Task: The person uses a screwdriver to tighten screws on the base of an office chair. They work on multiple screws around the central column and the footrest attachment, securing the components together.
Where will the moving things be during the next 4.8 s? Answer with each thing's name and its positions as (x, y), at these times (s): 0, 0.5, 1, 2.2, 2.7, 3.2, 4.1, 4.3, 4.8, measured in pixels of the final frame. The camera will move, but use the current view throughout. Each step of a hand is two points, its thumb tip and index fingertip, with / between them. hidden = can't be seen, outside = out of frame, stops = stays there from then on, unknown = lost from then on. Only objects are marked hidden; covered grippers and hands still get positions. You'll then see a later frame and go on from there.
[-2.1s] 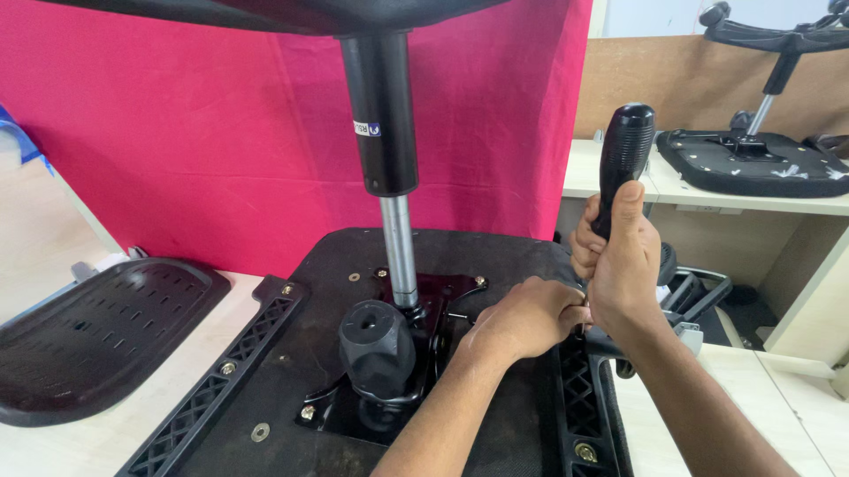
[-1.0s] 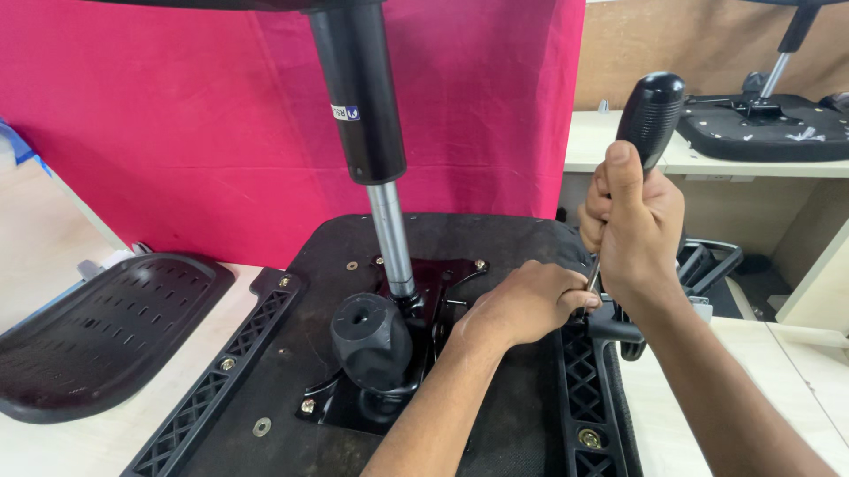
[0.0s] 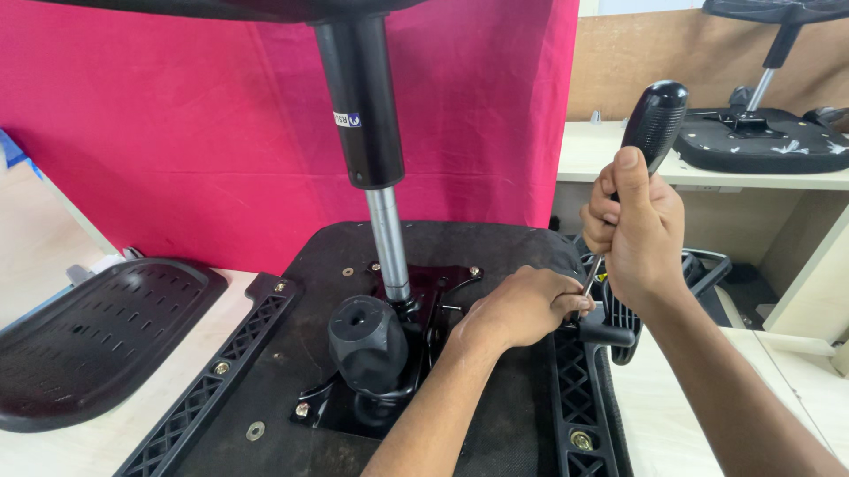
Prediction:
black-handled screwdriver: (647, 143) (639, 149) (621, 157) (646, 168) (631, 139) (618, 161) (619, 160) (607, 163) (605, 164)
left hand: (594, 299)/(585, 311) (594, 302)/(589, 309) (589, 304)/(589, 309) (597, 307)/(581, 313) (590, 297)/(585, 314) (595, 303)/(582, 317) (594, 306)/(571, 319) (591, 306)/(577, 313) (593, 310)/(568, 322)
right hand: (638, 151)/(610, 191) (617, 159)/(608, 204) (653, 136)/(603, 190) (696, 170)/(623, 210) (650, 148)/(601, 185) (664, 153)/(605, 208) (661, 163)/(599, 208) (661, 135)/(605, 217) (656, 153)/(579, 192)

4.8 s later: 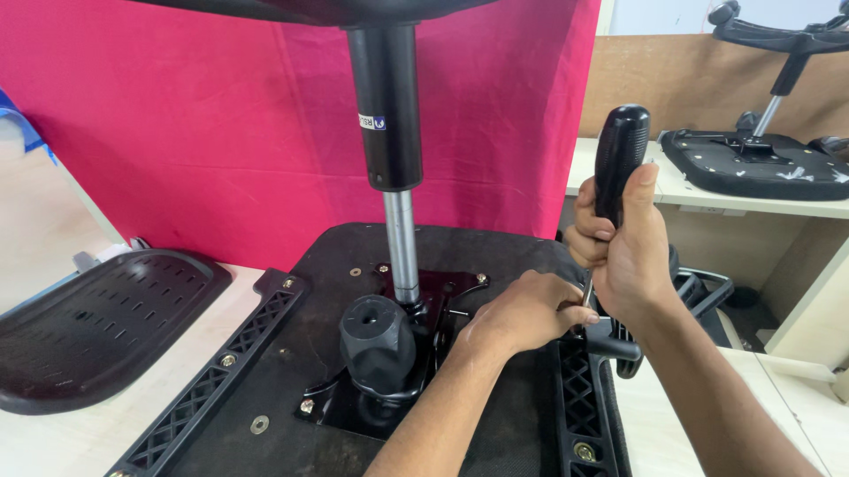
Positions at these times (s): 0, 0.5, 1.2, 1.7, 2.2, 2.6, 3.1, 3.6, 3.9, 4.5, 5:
black-handled screwdriver: (614, 176) (601, 176) (622, 160) (650, 156) (600, 152) (630, 161) (610, 156) (602, 157) (631, 156) (615, 157) (650, 166)
left hand: (598, 318)/(572, 330) (598, 313)/(577, 320) (592, 315)/(576, 324) (596, 319)/(587, 319) (589, 313)/(582, 319) (595, 310)/(589, 318) (593, 312)/(585, 317) (592, 308)/(593, 315) (596, 311)/(579, 322) (598, 308)/(599, 316) (602, 310)/(594, 327)
right hand: (665, 167)/(588, 202) (645, 157)/(572, 193) (601, 175)/(592, 189) (643, 157)/(634, 217) (575, 164)/(604, 197) (580, 170)/(601, 201) (569, 166)/(593, 199) (565, 178)/(606, 203) (587, 159)/(600, 194) (574, 193)/(621, 215) (608, 187)/(629, 217)

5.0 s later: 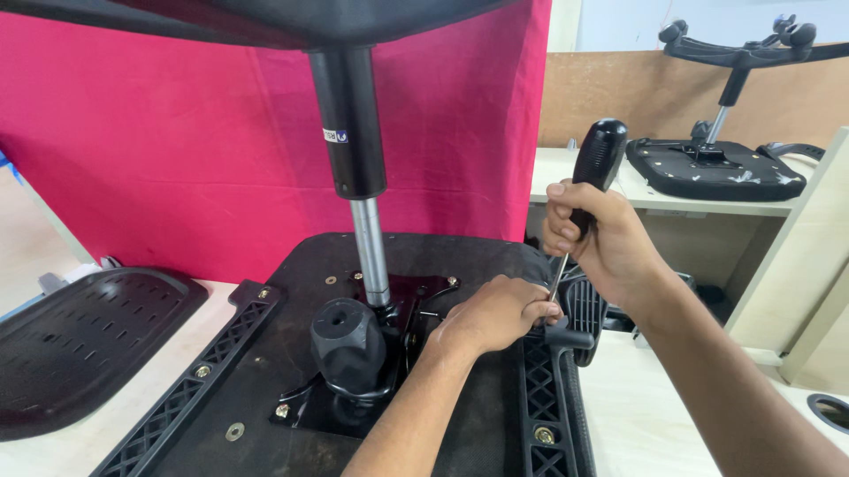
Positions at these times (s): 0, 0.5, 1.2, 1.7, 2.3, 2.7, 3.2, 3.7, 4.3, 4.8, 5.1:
black-handled screwdriver: (594, 170) (573, 163) (565, 158) (585, 169) (565, 164) (572, 156) (569, 160) (566, 158) (563, 160) (567, 172) (555, 167)
right hand: (556, 188)/(575, 215) (526, 186)/(564, 206) (534, 175)/(567, 200) (531, 185)/(568, 212) (531, 195)/(561, 206) (530, 179)/(564, 197) (542, 184)/(576, 197) (534, 181)/(570, 199) (521, 176)/(546, 198) (529, 180)/(540, 206) (517, 191)/(561, 214)

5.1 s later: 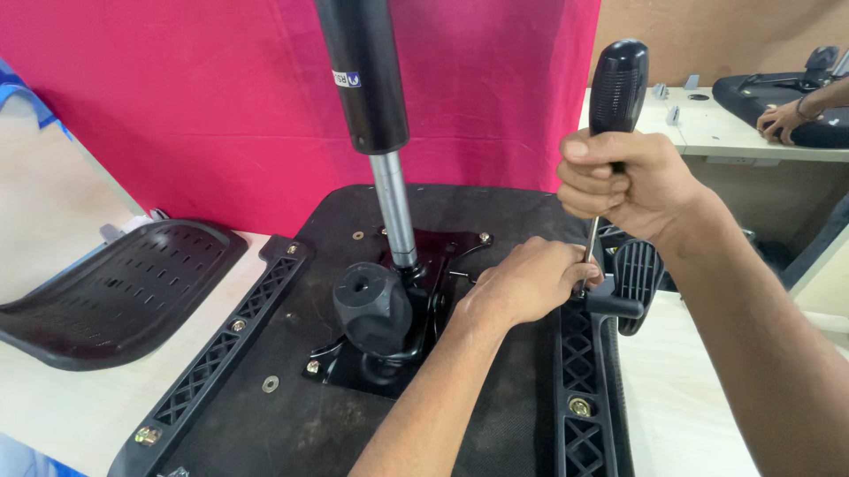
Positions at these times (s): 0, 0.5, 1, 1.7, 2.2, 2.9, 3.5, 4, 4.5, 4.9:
black-handled screwdriver: (614, 111) (649, 128) (794, 144) (696, 214) (675, 206) (651, 218) (687, 179) (712, 212) (700, 196) (699, 201)
left hand: (593, 267)/(596, 279) (597, 272)/(598, 286) (619, 345)/(615, 335) (605, 404)/(609, 395) (603, 391)/(615, 389) (589, 392)/(604, 389) (608, 394)/(623, 386) (615, 407)/(621, 398) stops
right hand: (565, 142)/(619, 169) (582, 149)/(624, 180) (684, 169)/(751, 227) (662, 249)/(665, 268) (639, 241)/(636, 253) (610, 250)/(603, 261) (639, 177)/(649, 237) (776, 279)/(741, 317) (632, 247)/(720, 308) (640, 255)/(703, 303)

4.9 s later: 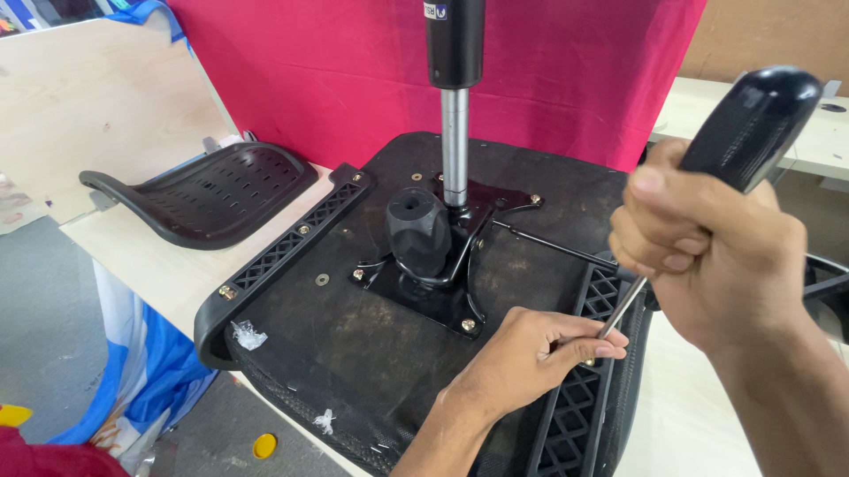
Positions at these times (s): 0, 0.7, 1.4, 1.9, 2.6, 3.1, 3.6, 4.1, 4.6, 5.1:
black-handled screwdriver: (732, 152) (702, 157) (693, 168) (696, 209) (645, 223) (544, 124) (498, 135) (493, 138) (489, 140) (477, 148)
left hand: (611, 348)/(619, 337) (614, 345)/(620, 337) (606, 351)/(612, 342) (544, 367)/(547, 329) (526, 431)/(523, 405) (478, 310)/(481, 297) (465, 307)/(473, 297) stops
right hand: (653, 177)/(699, 225) (629, 188)/(694, 229) (605, 192)/(651, 230) (598, 223)/(629, 277) (576, 279)/(580, 305) (482, 183)/(485, 169) (448, 196)/(455, 182) (479, 179)/(449, 171) (472, 184)/(460, 175) (467, 200)/(454, 182)

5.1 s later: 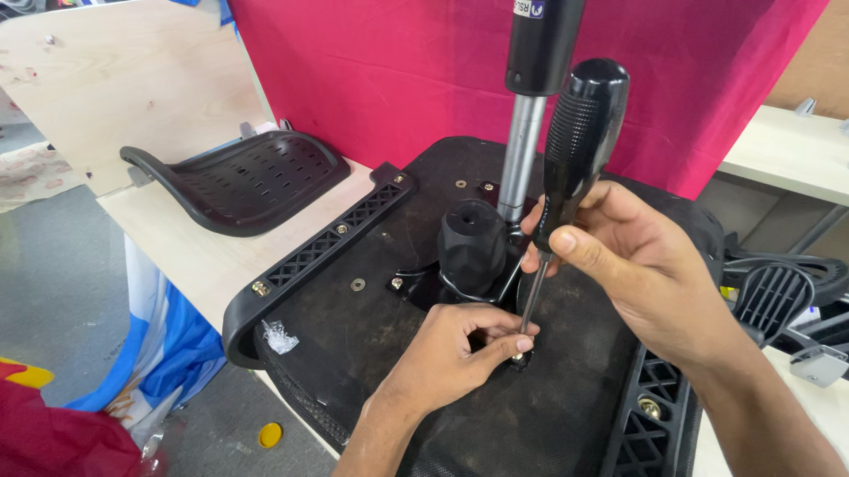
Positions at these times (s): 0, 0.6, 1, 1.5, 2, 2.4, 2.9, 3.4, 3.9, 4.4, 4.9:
black-handled screwdriver: (570, 170) (585, 164) (576, 162) (576, 168) (596, 170) (584, 168) (601, 166) (595, 164) (601, 166) (590, 163) (579, 166)
left hand: (529, 346)/(533, 331) (524, 334)/(530, 330) (529, 342)/(532, 332) (531, 342)/(532, 335) (528, 339)/(529, 334) (529, 337)/(535, 332) (529, 341)/(530, 337) (528, 340)/(531, 335) (524, 336)/(532, 331) (521, 331)/(530, 332) (520, 328)/(530, 332)
right hand: (563, 232)/(542, 207) (566, 219)/(554, 193) (559, 221)/(542, 195) (571, 231)/(548, 196) (584, 227)/(552, 202) (573, 231)/(549, 203) (576, 228)/(557, 206) (566, 230)/(556, 197) (564, 232)/(566, 196) (580, 227)/(554, 202) (571, 236)/(554, 197)

